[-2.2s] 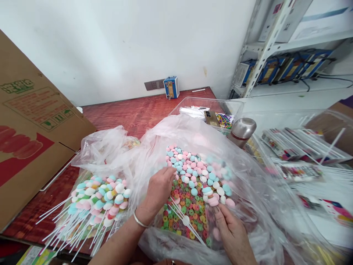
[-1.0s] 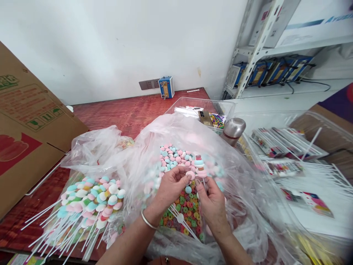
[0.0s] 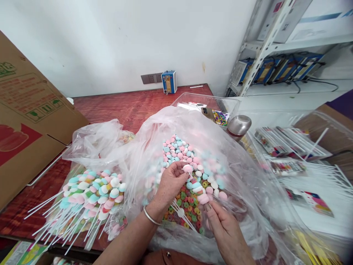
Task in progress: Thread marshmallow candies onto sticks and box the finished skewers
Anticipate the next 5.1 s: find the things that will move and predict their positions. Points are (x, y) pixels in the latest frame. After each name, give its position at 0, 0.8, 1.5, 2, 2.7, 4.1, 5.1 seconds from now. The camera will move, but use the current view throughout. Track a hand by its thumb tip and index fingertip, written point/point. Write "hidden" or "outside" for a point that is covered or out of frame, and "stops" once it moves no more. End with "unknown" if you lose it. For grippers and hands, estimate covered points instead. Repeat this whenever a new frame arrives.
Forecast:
pink and blue marshmallow skewer: (200, 192) (196, 185) (184, 183) (96, 180) hidden hidden hidden
white skewer stick: hidden hidden hidden (179, 211) (185, 206) (219, 199) (219, 195)
pink and white marshmallow: (188, 169) (191, 171) (179, 171) (97, 172) hidden hidden hidden
left hand: (192, 174)/(188, 166) (194, 174)/(191, 170) (176, 163)/(181, 172) (110, 170)/(109, 163) (97, 175)/(89, 170) (195, 180)/(197, 178) (201, 167)/(203, 166)
right hand: (205, 206)/(198, 208) (198, 199)/(193, 206) (190, 197)/(187, 198) (187, 206)/(185, 210) (192, 216)/(188, 211) (219, 201)/(212, 195) (220, 199)/(211, 195)

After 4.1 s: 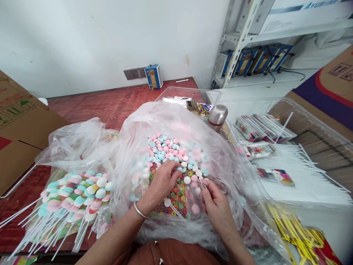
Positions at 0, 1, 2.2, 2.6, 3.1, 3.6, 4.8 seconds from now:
white skewer stick: (202, 185) (202, 181) (191, 186) (189, 195) (185, 195) (186, 191) (185, 188)
blue and white marshmallow: hidden (184, 155) (189, 179) (190, 196) (185, 195) (186, 191) (182, 185)
left hand: (179, 170)/(182, 168) (186, 158)/(188, 157) (188, 182)/(193, 176) (175, 181)/(178, 183) (174, 183)/(176, 183) (174, 178)/(176, 180) (180, 174)/(185, 178)
right hand: (202, 186)/(196, 182) (201, 185)/(194, 183) (191, 189)/(188, 194) (196, 200)/(195, 210) (191, 199)/(191, 212) (191, 195)/(191, 206) (191, 200)/(185, 198)

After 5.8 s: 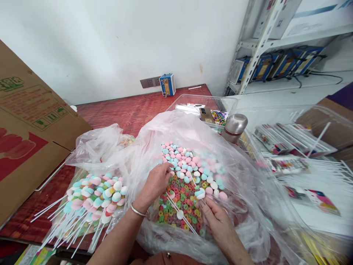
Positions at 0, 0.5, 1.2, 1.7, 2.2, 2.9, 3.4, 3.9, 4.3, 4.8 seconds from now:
white skewer stick: (199, 193) (199, 194) (207, 186) (206, 186) (196, 201) (199, 200) (200, 195) (193, 196) (196, 197) (195, 199)
blue and white marshmallow: (200, 194) (199, 194) (206, 177) (206, 180) (198, 205) (199, 200) (202, 196) (194, 197) (198, 198) (197, 201)
pastel striped marshmallow: hidden hidden (193, 184) (195, 189) (185, 177) (194, 189) (195, 187) (188, 189) (191, 188) (190, 191)
yellow ring candy: (197, 188) (196, 188) (205, 172) (205, 175) (195, 199) (197, 195) hidden hidden hidden hidden
left hand: (171, 172)/(173, 168) (170, 171)/(172, 171) (198, 188)/(200, 180) (203, 197)/(204, 181) (189, 182)/(192, 174) (193, 195)/(203, 183) (176, 176)/(179, 176) (181, 179)/(180, 181) (175, 178)/(180, 175) (182, 183)/(179, 184)
right hand: (201, 201)/(195, 208) (199, 201)/(194, 209) (197, 185)/(196, 188) (200, 187)/(197, 192) (202, 213)/(201, 230) (200, 205)/(193, 211) (204, 202)/(205, 215) (199, 202)/(200, 214) (201, 204)/(200, 214) (201, 207)/(203, 221)

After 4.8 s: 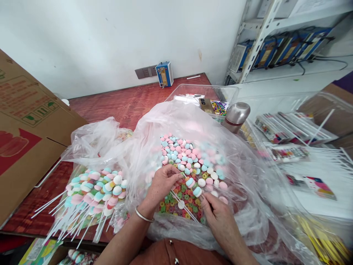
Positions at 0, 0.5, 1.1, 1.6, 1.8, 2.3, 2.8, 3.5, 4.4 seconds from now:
white skewer stick: (196, 190) (196, 189) (195, 188) (195, 185) (194, 184) (193, 184) (201, 170) (198, 185) (194, 181)
blue and white marshmallow: (197, 191) (197, 191) (197, 189) (196, 186) (195, 186) (194, 186) (201, 171) (200, 190) (197, 187)
pastel striped marshmallow: (190, 183) (192, 182) (193, 182) (192, 177) (191, 176) (191, 176) (199, 162) (194, 178) (192, 178)
pink and white marshmallow: hidden hidden hidden hidden hidden hidden (189, 171) (184, 164) (187, 165)
small ring candy: (183, 174) (187, 175) (189, 177) (191, 172) (190, 172) (189, 172) (197, 156) (192, 172) (190, 171)
left hand: (182, 174)/(179, 176) (187, 176)/(184, 179) (192, 175)/(199, 181) (163, 161)/(165, 163) (162, 154)/(165, 155) (168, 153)/(170, 155) (191, 170)/(191, 166) (188, 165)/(185, 161) (186, 170)/(187, 164)
right hand: (202, 197)/(204, 210) (201, 199)/(200, 209) (195, 195)/(195, 203) (198, 189)/(194, 198) (196, 189)/(194, 199) (196, 187)/(193, 198) (195, 179)/(193, 175) (204, 198)/(203, 212) (197, 193)/(190, 200)

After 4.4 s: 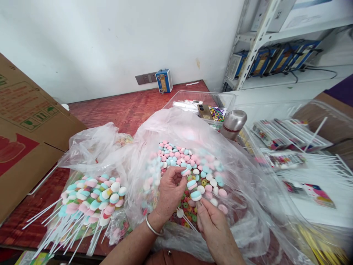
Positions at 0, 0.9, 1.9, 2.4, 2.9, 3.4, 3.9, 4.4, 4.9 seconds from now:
white skewer stick: (188, 219) hidden (165, 212) (167, 224) (193, 211) (201, 190) (194, 194) (194, 197) (191, 198)
blue and white marshmallow: hidden hidden hidden hidden hidden (181, 173) (184, 177) (187, 182) (194, 198)
left hand: (185, 177)/(186, 170) (177, 166)/(187, 176) (112, 183)/(108, 175) (176, 202)/(179, 197) (198, 238)/(220, 242) (181, 176)/(181, 174) (188, 182)/(185, 175) (190, 187)/(189, 181) (191, 204)/(199, 196)
right hand: (196, 201)/(189, 208) (198, 203)/(191, 204) (182, 213)/(183, 218) (185, 217)/(181, 216) (201, 196)/(195, 193) (207, 198)/(199, 191) (200, 202)/(191, 197) (199, 203)/(192, 207) (198, 202)/(194, 206)

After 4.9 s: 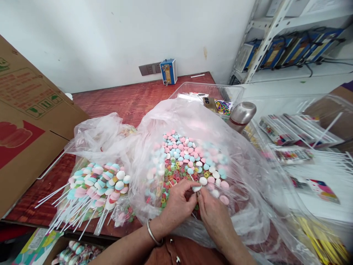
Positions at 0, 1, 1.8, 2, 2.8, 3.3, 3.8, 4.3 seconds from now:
white skewer stick: (196, 187) (190, 181) (189, 182) (191, 182) (205, 178) (208, 179) (208, 180) (212, 177)
blue and white marshmallow: (196, 188) (189, 179) (189, 182) (190, 180) (204, 179) (208, 181) (208, 180) (210, 169)
pastel striped marshmallow: hidden hidden hidden hidden hidden hidden (191, 164) (199, 171)
green ring candy: hidden (182, 171) (186, 177) (188, 176) (204, 174) (207, 175) (207, 175) (208, 164)
left hand: (194, 194)/(202, 187) (183, 176)/(186, 173) (185, 171)/(185, 166) (187, 171)/(192, 173) (185, 157)/(192, 155) (189, 162)/(198, 164) (188, 165)/(194, 165) (203, 178)/(201, 169)
right hand: (200, 193)/(196, 197) (192, 185)/(195, 195) (194, 188)/(192, 199) (199, 192)/(190, 185) (205, 183)/(199, 188) (209, 185)/(203, 191) (209, 186)/(202, 190) (202, 176)/(201, 177)

